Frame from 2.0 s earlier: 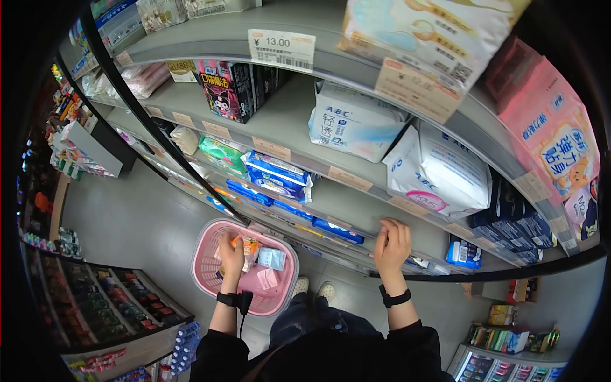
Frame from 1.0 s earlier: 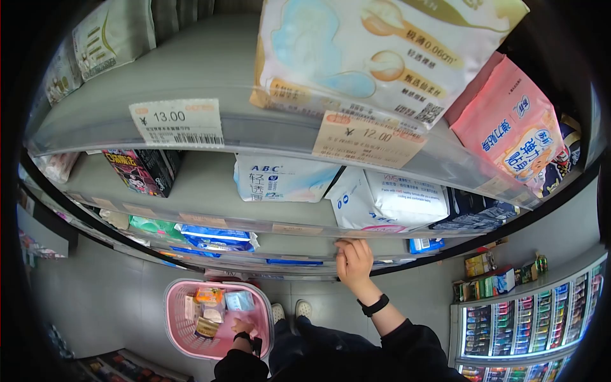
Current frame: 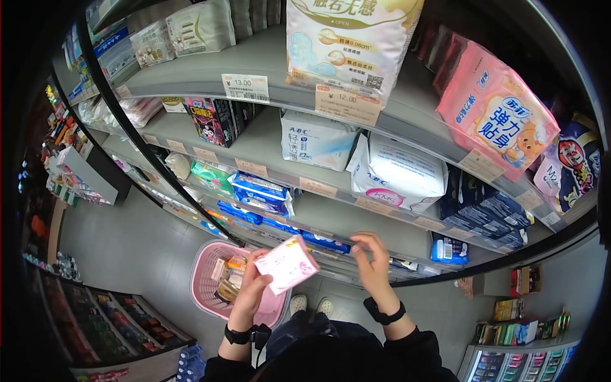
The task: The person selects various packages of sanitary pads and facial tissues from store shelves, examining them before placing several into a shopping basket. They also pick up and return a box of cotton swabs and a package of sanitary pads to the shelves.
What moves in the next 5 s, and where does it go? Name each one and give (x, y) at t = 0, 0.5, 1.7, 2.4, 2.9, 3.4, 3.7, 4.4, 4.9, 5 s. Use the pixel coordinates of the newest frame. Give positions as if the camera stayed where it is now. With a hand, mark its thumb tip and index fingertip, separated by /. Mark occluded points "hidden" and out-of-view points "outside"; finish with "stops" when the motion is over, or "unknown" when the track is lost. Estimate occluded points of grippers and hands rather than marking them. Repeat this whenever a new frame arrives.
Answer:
small pink pad pack: (287, 265) (336, 280) (419, 241) stops
light blue pad pack: (266, 274) (266, 274) (266, 274) (266, 274) (266, 274) (266, 274) (268, 271) (278, 262) (358, 291) (366, 284)
left hand: (269, 276)/(265, 251) (317, 290)/(309, 246) (317, 289)/(320, 276) (248, 276)/(246, 272) (261, 271)/(269, 271) (269, 257)/(279, 256) (267, 259)/(277, 258) (261, 273)/(263, 269) (339, 289)/(327, 247) (353, 304)/(331, 245)
right hand: (353, 249)/(353, 238) (347, 293)/(356, 248) (409, 252)/(436, 232) (367, 255)/(370, 244) (351, 253)/(358, 236) (346, 253)/(356, 238) (346, 255)/(356, 238) (346, 274)/(358, 246) (376, 315)/(387, 253) (384, 307)/(396, 251)

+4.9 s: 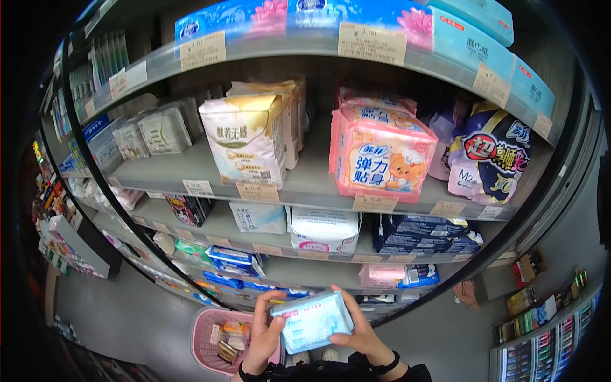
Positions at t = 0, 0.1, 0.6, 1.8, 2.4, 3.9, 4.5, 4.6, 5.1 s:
light blue pad pack: (312, 322) (318, 316) (324, 318) (303, 309) (305, 266) (299, 273) (308, 261) (304, 263) (291, 257)
left hand: (290, 320)/(281, 291) (303, 329)/(283, 289) (318, 342)/(286, 294) (273, 305)/(283, 292) (259, 326)/(264, 317) (264, 349)/(269, 340) (259, 355)/(264, 346) (257, 355)/(262, 346) (254, 349)/(259, 343)
right hand: (330, 338)/(334, 289) (336, 331)/(343, 286) (338, 338)/(355, 287) (318, 319)/(328, 283) (312, 274)/(322, 253) (307, 288)/(316, 271) (311, 270)/(331, 245) (306, 276)/(322, 249) (294, 269)/(309, 245)

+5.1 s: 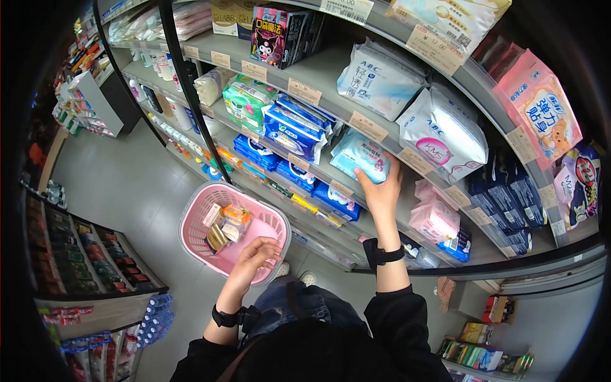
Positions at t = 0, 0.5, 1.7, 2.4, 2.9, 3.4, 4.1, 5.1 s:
gold and navy pad pack: (217, 238) (217, 238) (217, 238) (216, 239) (217, 238) (225, 225) (356, 234) (357, 230)
left hand: (270, 249)/(277, 244) (278, 242)/(284, 237) (230, 242)/(222, 229) (221, 233)/(214, 242) (225, 241)/(217, 239) (222, 230)/(221, 235) (317, 239)/(322, 227) (342, 244)/(331, 204)
right hand: (359, 171)/(388, 154) (359, 171)/(389, 154) (378, 173)/(388, 170) (380, 175)/(386, 171) (380, 176)/(385, 173) (385, 176)/(392, 172) (372, 242)/(391, 209) (394, 245)/(395, 216)

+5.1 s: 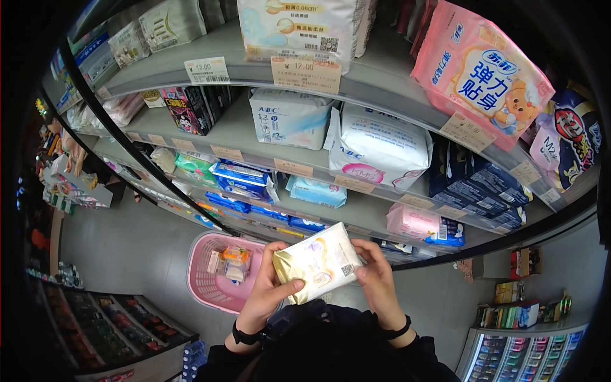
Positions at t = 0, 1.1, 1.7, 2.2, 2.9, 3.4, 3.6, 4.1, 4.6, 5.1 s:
gold and navy pad pack: (318, 264) (316, 264) (301, 265) (318, 270) (328, 278) (300, 301) (244, 321) (171, 363) (169, 363) (158, 329)
left hand: (304, 283)/(286, 247) (295, 277)/(283, 243) (293, 285)/(306, 252) (290, 269)/(314, 258) (324, 289)/(312, 263) (293, 318)/(287, 290) (243, 345)/(234, 316) (172, 376)/(168, 353) (172, 375)/(162, 345) (159, 340)/(159, 316)
right hand: (355, 271)/(353, 240) (349, 285)/(362, 266) (335, 313)/(338, 292) (346, 292)/(351, 255) (343, 299)/(356, 256) (314, 320)/(323, 275) (258, 340)/(261, 299) (179, 379)/(174, 349) (174, 377)/(165, 340) (155, 343)/(157, 304)

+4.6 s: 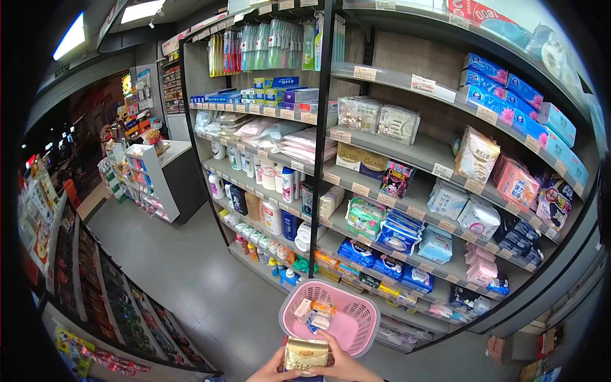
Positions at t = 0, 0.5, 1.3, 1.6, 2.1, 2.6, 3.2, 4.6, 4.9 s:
gold and navy pad pack: (306, 358) (302, 329) (248, 267) (286, 261) (317, 251) (317, 242) (312, 246) (364, 177) (364, 178)
left hand: (300, 372)/(295, 344) (289, 340)/(294, 319) (193, 258)/(199, 256) (196, 246)/(200, 245) (230, 213)/(233, 215) (248, 197)/(250, 199) (261, 195)/(263, 197) (265, 191)/(266, 192) (265, 191)/(267, 193)
right hand: (311, 371)/(319, 333) (303, 335)/(317, 303) (237, 262)/(263, 249) (272, 255)/(295, 250) (307, 242)/(327, 241) (308, 231)/(328, 235) (304, 233)/(323, 241) (346, 170)/(361, 168) (346, 169)/(364, 169)

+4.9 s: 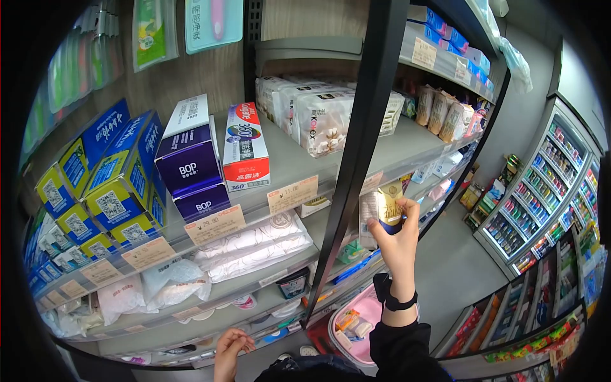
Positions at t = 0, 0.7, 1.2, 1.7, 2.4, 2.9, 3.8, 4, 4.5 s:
gold and navy pad pack: (384, 211) (381, 199) (376, 197) (371, 201) stops
white and lavender pad pack: (361, 329) (361, 329) (361, 329) (361, 329) (362, 328) (363, 325) (366, 318) (385, 309) (339, 328)
left hand: (243, 338)/(246, 336) (240, 341)/(242, 339) (242, 340)/(246, 339) (249, 338)/(252, 338) (243, 349)/(246, 349) (258, 350)/(259, 346) (265, 355)/(267, 352) (263, 358)/(266, 357) (274, 378)/(278, 373)
right hand: (371, 223)/(400, 204) (360, 207)/(389, 193) (358, 207)/(388, 192) (384, 277)/(385, 276) (357, 324)/(361, 325) (352, 298)/(356, 297) (372, 295)/(376, 292) (383, 298)/(389, 293) (369, 335)/(365, 317)

